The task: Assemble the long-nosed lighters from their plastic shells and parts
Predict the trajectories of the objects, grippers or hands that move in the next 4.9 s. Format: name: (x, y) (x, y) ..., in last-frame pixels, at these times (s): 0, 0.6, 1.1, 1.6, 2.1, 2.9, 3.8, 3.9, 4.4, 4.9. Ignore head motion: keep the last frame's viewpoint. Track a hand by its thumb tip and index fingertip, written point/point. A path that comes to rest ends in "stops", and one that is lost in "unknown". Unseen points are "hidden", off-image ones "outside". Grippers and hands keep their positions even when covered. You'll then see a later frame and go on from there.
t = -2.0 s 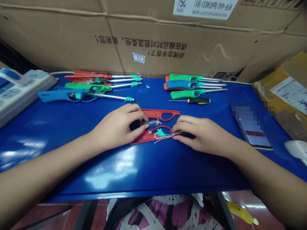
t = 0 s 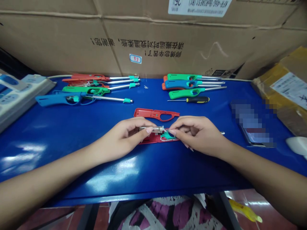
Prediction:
left hand: (155, 130)/(160, 131) (156, 133)/(161, 133) (157, 134)/(163, 135) (157, 135)/(163, 136) (156, 136)/(162, 137) (155, 137)/(164, 138) (155, 137)/(165, 130) (155, 137)/(164, 130) (156, 138)/(165, 132) (159, 139)/(166, 133)
right hand: (170, 132)/(170, 134) (171, 133)/(170, 137) (170, 134)/(170, 138) (171, 134)/(169, 138) (171, 135)/(169, 139) (170, 137)/(166, 140) (170, 136)/(168, 135) (169, 136)/(167, 135) (169, 135)/(168, 138) (170, 136)/(168, 139)

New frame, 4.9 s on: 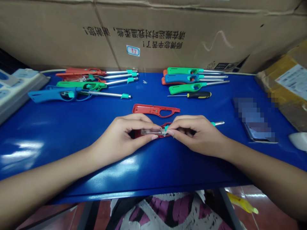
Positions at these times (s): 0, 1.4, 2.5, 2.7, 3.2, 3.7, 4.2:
red long-nosed lighter body with green trigger: (159, 134) (158, 133) (158, 133) (160, 132) (161, 131) (159, 130) (161, 128)
left hand: (159, 136)/(165, 129) (154, 136)/(159, 131) (152, 135)/(155, 132) (150, 136)/(159, 133) (151, 139)/(162, 135) (145, 131)/(144, 132) (140, 128)/(142, 128)
right hand: (170, 132)/(167, 136) (172, 135)/(164, 122) (172, 132)/(164, 125) (178, 127)/(170, 121) (180, 128)/(172, 123) (180, 127)/(174, 126) (181, 129)/(174, 124)

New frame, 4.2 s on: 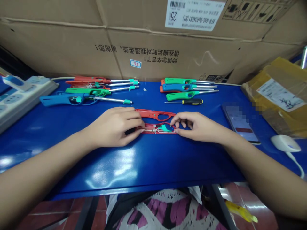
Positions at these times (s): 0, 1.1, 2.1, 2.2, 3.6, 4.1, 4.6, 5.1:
red plastic half-shell cover: (156, 115) (154, 115) (155, 124) (156, 122) (156, 126) (155, 127) (156, 126) (158, 124)
left hand: (141, 129)/(142, 130) (137, 116)/(141, 114) (143, 112)/(143, 116) (146, 118)/(146, 116) (147, 132)/(149, 123) (149, 134)/(149, 124) (149, 133)/(150, 125) (149, 131)/(149, 124)
right hand: (176, 131)/(171, 127) (175, 119)/(174, 119) (168, 135)/(164, 121) (168, 132)/(164, 119) (166, 134)/(160, 120) (166, 132)/(160, 120) (168, 132)/(160, 118) (170, 130)/(164, 122)

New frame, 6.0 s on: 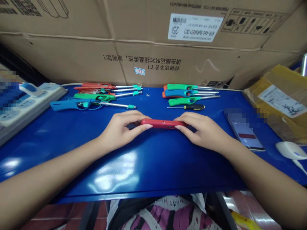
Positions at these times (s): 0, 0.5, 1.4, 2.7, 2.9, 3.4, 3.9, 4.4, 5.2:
red long-nosed lighter body with green trigger: (163, 125) (164, 125) (163, 127) (161, 136) (161, 135) (159, 132) (159, 134) (159, 131) (161, 130)
red plastic half-shell cover: (163, 122) (164, 122) (163, 125) (161, 134) (161, 133) (160, 130) (159, 131) (159, 129) (161, 128)
left hand: (151, 127)/(152, 122) (148, 128)/(153, 120) (151, 131)/(155, 123) (157, 144)/(160, 136) (156, 143)/(159, 135) (150, 139)/(154, 131) (152, 139)/(158, 132) (152, 136)/(156, 129) (155, 135)/(157, 125)
right hand: (178, 128)/(174, 124) (178, 127)/(179, 126) (174, 130)/(173, 126) (171, 139)/(160, 135) (172, 139)/(164, 128) (175, 136)/(171, 134) (172, 138)/(170, 134) (173, 135)/(174, 133) (175, 132)/(172, 130)

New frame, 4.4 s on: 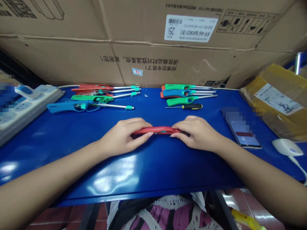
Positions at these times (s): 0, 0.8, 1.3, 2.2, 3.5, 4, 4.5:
red plastic half-shell cover: (158, 129) (159, 128) (160, 130) (157, 122) (157, 129) stops
left hand: (151, 136)/(155, 129) (153, 135)/(156, 125) (152, 139)/(159, 129) (150, 131)/(151, 116) (151, 132)/(153, 123) (150, 133)/(155, 125) (153, 132)/(154, 122)
right hand: (171, 135)/(172, 133) (174, 132)/(170, 130) (171, 132)/(170, 131) (178, 124)/(179, 123) (175, 132)/(174, 131) (173, 131)/(172, 130) (175, 131)/(171, 127)

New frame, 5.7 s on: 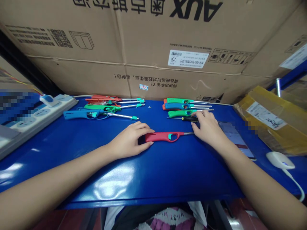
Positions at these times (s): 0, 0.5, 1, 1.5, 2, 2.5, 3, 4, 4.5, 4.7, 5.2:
red long-nosed lighter body with green trigger: (164, 137) (164, 139) (163, 140) (165, 140) (171, 145) stops
black and yellow screwdriver: (189, 118) (184, 123) (167, 119) (173, 115) (179, 121) (178, 123) (178, 122) (174, 129) (181, 128) (180, 129) (177, 134)
small silver screw: hidden hidden (149, 108) (150, 115) (159, 140) (157, 144) (156, 140) (153, 141) (156, 142) (155, 143) (154, 144)
left hand: (152, 143)/(157, 133) (153, 143)/(158, 135) (155, 146)/(157, 135) (156, 146)/(160, 136) (160, 153)/(164, 142) (163, 157)/(166, 139) (158, 142)/(159, 141) (152, 141)/(153, 143) (160, 155)/(161, 139) (159, 154)/(160, 143) (159, 153)/(160, 143)
right hand: (193, 123)/(192, 117) (187, 126)/(185, 121) (167, 122)/(167, 122) (172, 115)/(173, 115) (188, 104)/(184, 112) (186, 110)/(181, 118) (188, 109)/(182, 117) (183, 128)/(177, 124) (192, 122)/(186, 119) (190, 124)/(184, 121) (186, 132)/(179, 127)

